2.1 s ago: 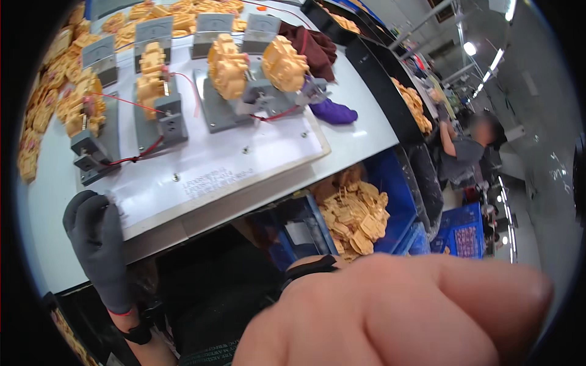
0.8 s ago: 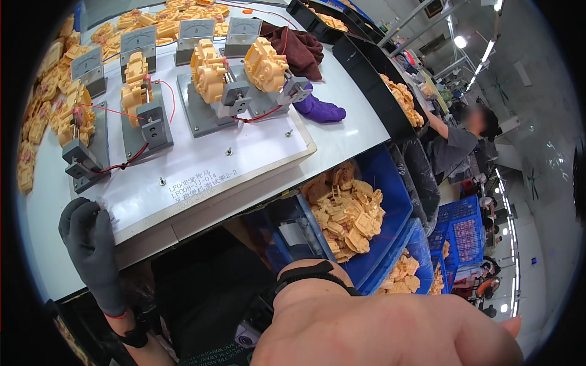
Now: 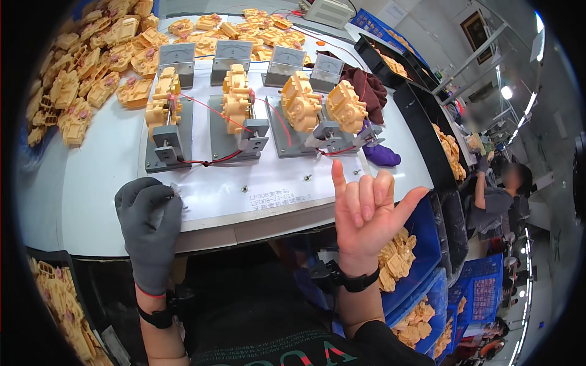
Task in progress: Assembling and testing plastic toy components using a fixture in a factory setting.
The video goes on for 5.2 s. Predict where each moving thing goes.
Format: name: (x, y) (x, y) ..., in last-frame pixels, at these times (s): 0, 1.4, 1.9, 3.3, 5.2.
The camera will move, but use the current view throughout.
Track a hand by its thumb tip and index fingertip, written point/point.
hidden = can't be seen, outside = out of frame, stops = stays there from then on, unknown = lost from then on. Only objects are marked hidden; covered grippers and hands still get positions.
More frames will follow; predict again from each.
left hand: (171, 205)/(167, 197) (180, 214)/(173, 207) (179, 209)/(173, 203) (177, 212)/(169, 200) (194, 57)/(185, 41)
right hand: (427, 189)/(382, 203) (247, 210)/(251, 195) (248, 209)/(252, 193) (247, 197)/(253, 185) (193, 178)/(189, 140)

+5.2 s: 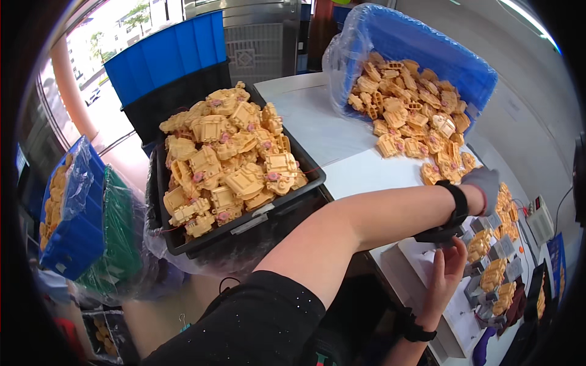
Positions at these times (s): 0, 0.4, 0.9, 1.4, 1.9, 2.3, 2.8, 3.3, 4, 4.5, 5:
left hand: (481, 200)/(482, 185) (293, 131)/(295, 114) (310, 148)/(328, 127) (411, 236)/(425, 217) (396, 238)/(416, 232) unknown
right hand: (437, 252)/(452, 235) (438, 253)/(461, 234) (466, 306)/(470, 301) (442, 287)/(445, 287) (442, 289)/(445, 288) stops

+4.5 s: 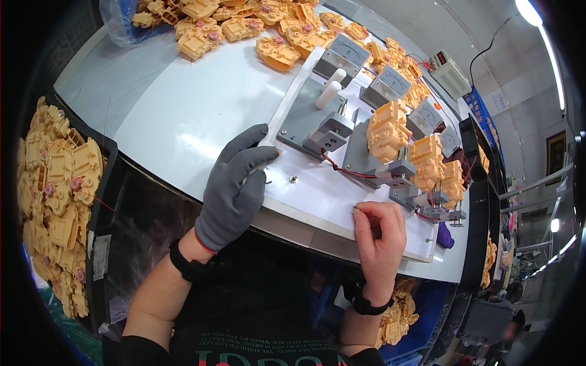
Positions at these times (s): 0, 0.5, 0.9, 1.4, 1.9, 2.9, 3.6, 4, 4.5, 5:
tan plastic toy gearbox: (388, 132) (388, 132) (388, 132) (99, 156) hidden hidden hidden hidden hidden hidden
left hand: (248, 176)/(272, 153) (253, 171)/(267, 146) (358, 113)/(396, 74) (412, 114)/(414, 113) unknown

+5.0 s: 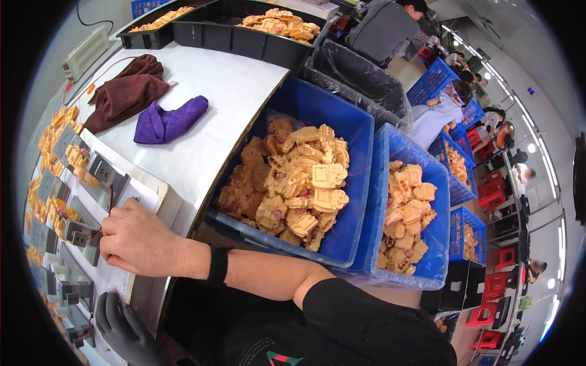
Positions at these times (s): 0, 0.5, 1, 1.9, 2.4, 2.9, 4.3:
left hand: (120, 308)/(107, 294) (119, 309)/(107, 294) (120, 308)/(107, 293) (120, 309)/(107, 294) (119, 308)/(107, 293) (119, 308)/(106, 293) (142, 302)/(120, 289)
right hand: (112, 260)/(117, 259) (112, 260)/(117, 260) (113, 260)/(118, 259) (113, 262)/(119, 260) (113, 259)/(119, 259) (113, 260)/(119, 260) (130, 251)/(125, 247)

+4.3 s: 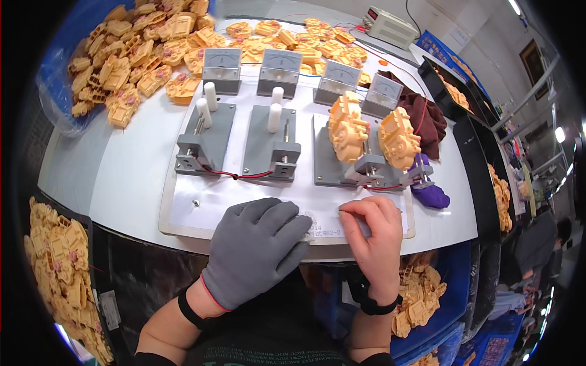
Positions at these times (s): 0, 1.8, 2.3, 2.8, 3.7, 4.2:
left hand: (297, 245)/(305, 220) (295, 246)/(302, 221) (296, 238)/(303, 219) (285, 238)/(298, 217) (328, 142)/(377, 119) (382, 97)/(382, 93)
right hand: (342, 216)/(347, 211) (342, 210)/(347, 208) (344, 212)/(349, 203) (339, 212)/(344, 211) (350, 190)/(375, 162) (356, 193)/(372, 174)

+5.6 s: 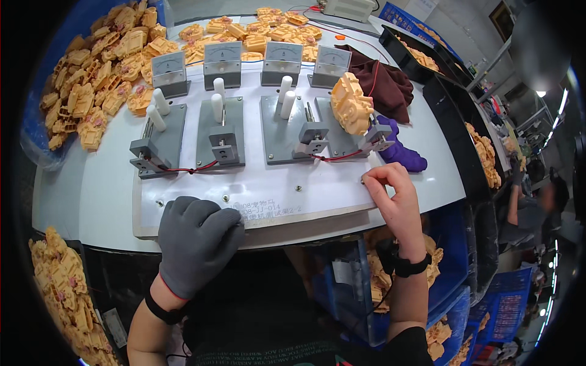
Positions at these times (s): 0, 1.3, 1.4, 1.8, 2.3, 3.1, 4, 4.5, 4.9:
tan plastic toy gearbox: (352, 104) (352, 104) (352, 104) (352, 104) (352, 104) (352, 104) (347, 106) (296, 85) (212, 60)
right hand: (369, 182)/(369, 179) (370, 186)/(369, 180) (370, 186)/(369, 180) (370, 186)/(370, 179) (373, 184)/(371, 178) (372, 183)/(369, 178) (351, 138)/(365, 125) (352, 139)/(367, 137) (373, 129)/(383, 124)

